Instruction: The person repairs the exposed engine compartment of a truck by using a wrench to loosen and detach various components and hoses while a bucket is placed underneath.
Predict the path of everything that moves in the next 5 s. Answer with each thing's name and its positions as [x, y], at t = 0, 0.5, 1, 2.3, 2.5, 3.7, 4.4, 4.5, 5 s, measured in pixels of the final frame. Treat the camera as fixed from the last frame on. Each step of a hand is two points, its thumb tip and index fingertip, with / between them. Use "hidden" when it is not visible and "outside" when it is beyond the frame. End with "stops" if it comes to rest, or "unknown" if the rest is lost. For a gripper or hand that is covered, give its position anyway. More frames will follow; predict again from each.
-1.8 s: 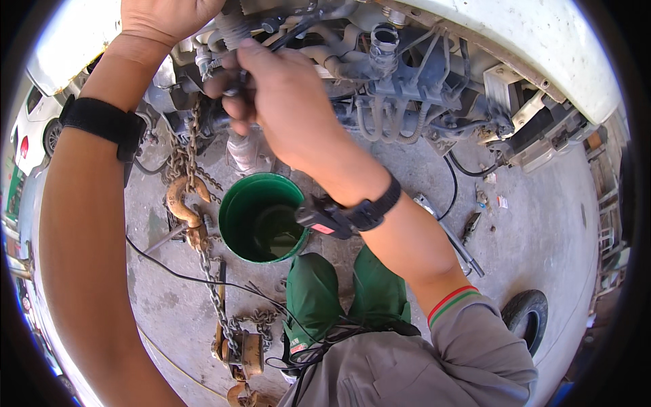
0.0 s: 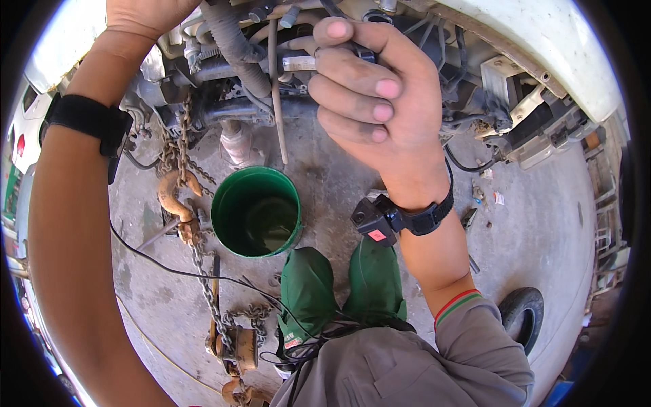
dark metal ring wrench: [346, 27] [295, 33] [243, 26] [256, 12] [255, 18] [350, 26] [250, 16] [253, 22] [257, 37]
right hand: [358, 26]/[343, 32] [279, 25]/[251, 55] [218, 27]/[207, 53] [422, 47]/[433, 41] [422, 49]/[435, 58] [425, 56]/[442, 65] [428, 53]/[445, 63] stops

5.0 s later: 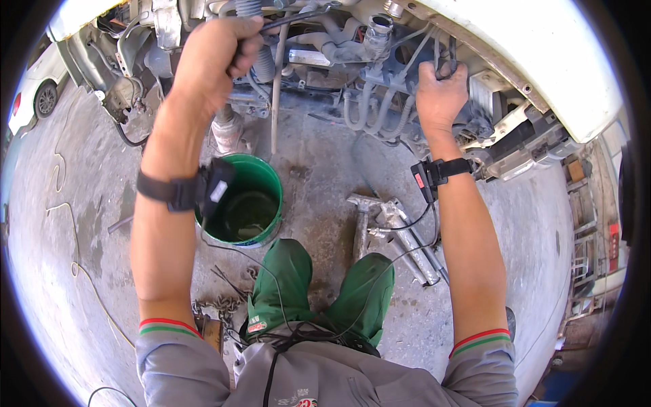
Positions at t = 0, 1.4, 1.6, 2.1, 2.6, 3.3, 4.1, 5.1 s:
dark metal ring wrench: [280, 21] [362, 35] [362, 33] [280, 17] [355, 27] [364, 31] [288, 9] [361, 31]
left hand: [257, 24]/[266, 38] [384, 44]/[367, 39] [386, 44]/[374, 37] [249, 20]/[266, 18] [374, 32]/[379, 35] [387, 43]/[389, 37] [268, 7]/[286, 6] [345, 52]/[373, 12]

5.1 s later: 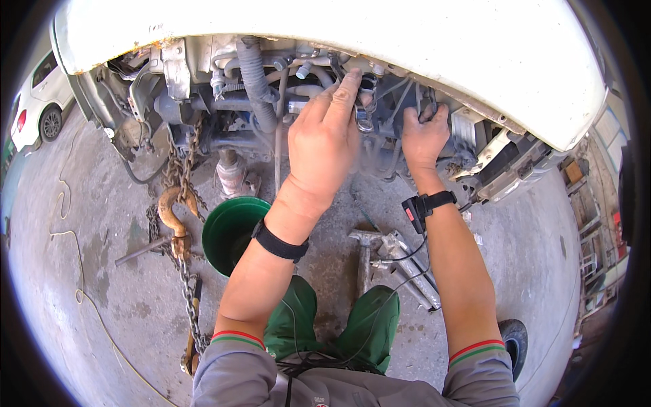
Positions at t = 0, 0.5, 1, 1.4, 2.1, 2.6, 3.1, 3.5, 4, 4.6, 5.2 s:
dark metal ring wrench: [349, 90] [328, 82] [283, 75] [322, 83] [357, 83] [365, 83] [286, 59] [285, 71] [346, 90] [368, 81] [285, 65]
left hand: [337, 109]/[358, 72] [332, 85]/[334, 65] [277, 70]/[291, 72] [330, 85]/[329, 78] [366, 97]/[364, 76] [362, 100]/[368, 72] [272, 54]/[282, 55] [303, 60]/[309, 63] [344, 100]/[349, 65] [371, 94]/[365, 64] [305, 54]/[317, 58]

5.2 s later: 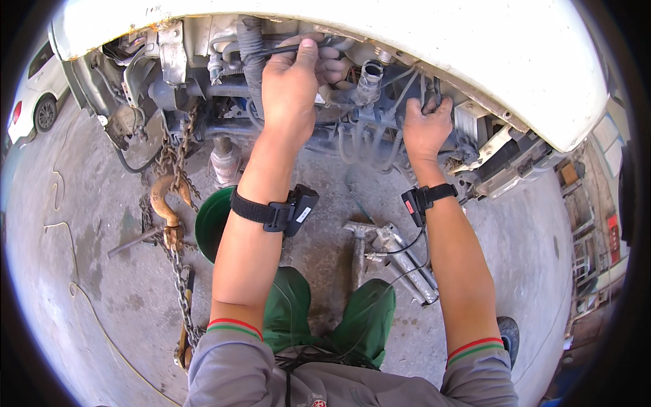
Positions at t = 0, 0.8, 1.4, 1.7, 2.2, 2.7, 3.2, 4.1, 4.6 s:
dark metal ring wrench: [287, 49] [349, 73] [377, 68] [287, 48] [311, 65] [294, 50] [303, 54] [293, 44] [349, 80]
left hand: [308, 38]/[320, 43] [356, 64]/[344, 51] [355, 67]/[354, 50] [289, 44]/[308, 39] [331, 54]/[325, 52] [282, 46]/[305, 42] [325, 53]/[321, 52] [309, 39]/[312, 43] [350, 72]/[349, 55]

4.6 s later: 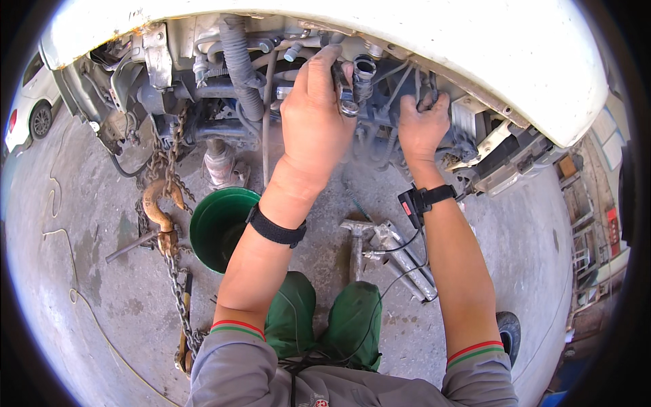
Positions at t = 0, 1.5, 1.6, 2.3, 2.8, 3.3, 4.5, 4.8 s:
dark metal ring wrench: [339, 77] [259, 62] [270, 71] [349, 75] [363, 63] [262, 47] [289, 63] [285, 61]
left hand: [340, 70]/[338, 51] [277, 50]/[288, 53] [293, 58]/[297, 55] [348, 69]/[342, 50] [356, 77]/[362, 50] [248, 46]/[264, 47] [320, 34]/[321, 43] [317, 32]/[321, 44]

